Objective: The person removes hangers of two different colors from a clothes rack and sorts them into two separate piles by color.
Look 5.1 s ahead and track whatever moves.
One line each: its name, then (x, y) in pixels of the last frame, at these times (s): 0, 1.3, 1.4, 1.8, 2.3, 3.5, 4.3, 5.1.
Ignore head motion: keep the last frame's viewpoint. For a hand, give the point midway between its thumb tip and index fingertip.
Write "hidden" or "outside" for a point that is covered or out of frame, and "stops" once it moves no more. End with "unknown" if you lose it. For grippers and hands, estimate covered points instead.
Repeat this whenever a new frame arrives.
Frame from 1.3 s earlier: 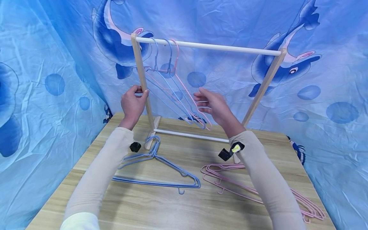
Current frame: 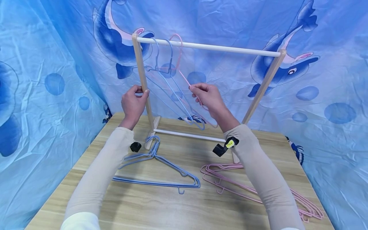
pink wire hanger: (183, 88) (218, 100) (221, 103) (232, 116) (251, 130) (261, 171) (260, 179) (258, 180)
right hand: (187, 87) (227, 105) (229, 108) (243, 120) (265, 134) (280, 172) (278, 179) (275, 179)

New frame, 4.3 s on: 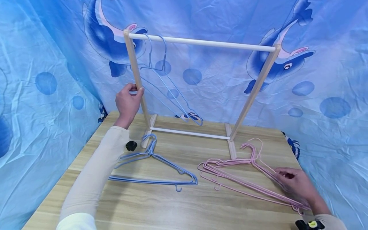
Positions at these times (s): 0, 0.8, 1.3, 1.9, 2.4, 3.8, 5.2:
right hand: (274, 175) (272, 175) (271, 175) (270, 161) (253, 136) (184, 94) (181, 85)

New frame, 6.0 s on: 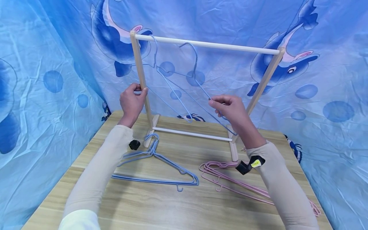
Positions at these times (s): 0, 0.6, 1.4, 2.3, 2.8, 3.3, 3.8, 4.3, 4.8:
blue wire hanger: (195, 95) (202, 111) (200, 134) (174, 157) (158, 162) (153, 165) stops
right hand: (207, 100) (216, 116) (214, 136) (188, 155) (172, 159) (164, 162) (164, 163) stops

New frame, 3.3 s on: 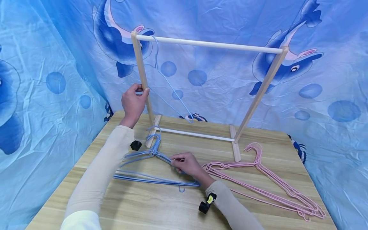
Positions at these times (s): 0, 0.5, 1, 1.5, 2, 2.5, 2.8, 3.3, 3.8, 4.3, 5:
light blue wire hanger: (163, 85) (163, 85) (163, 85) (163, 85) (163, 85) (163, 85) (163, 85) (163, 85) (163, 85) (163, 84) (171, 77)
right hand: (166, 163) (166, 164) (168, 164) (167, 166) (175, 159) (193, 142) (194, 124) (182, 101) (169, 90) (167, 86) (177, 81)

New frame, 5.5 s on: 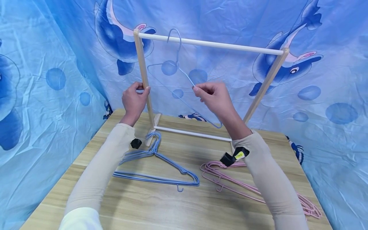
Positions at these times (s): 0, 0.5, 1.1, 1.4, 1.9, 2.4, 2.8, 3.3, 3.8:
light blue wire hanger: (181, 85) (187, 99) (194, 115) (196, 124) (185, 140) (168, 151) (157, 159) (154, 164) (154, 165)
right hand: (190, 88) (196, 102) (206, 116) (209, 125) (198, 137) (182, 146) (169, 152) (166, 158) (166, 158)

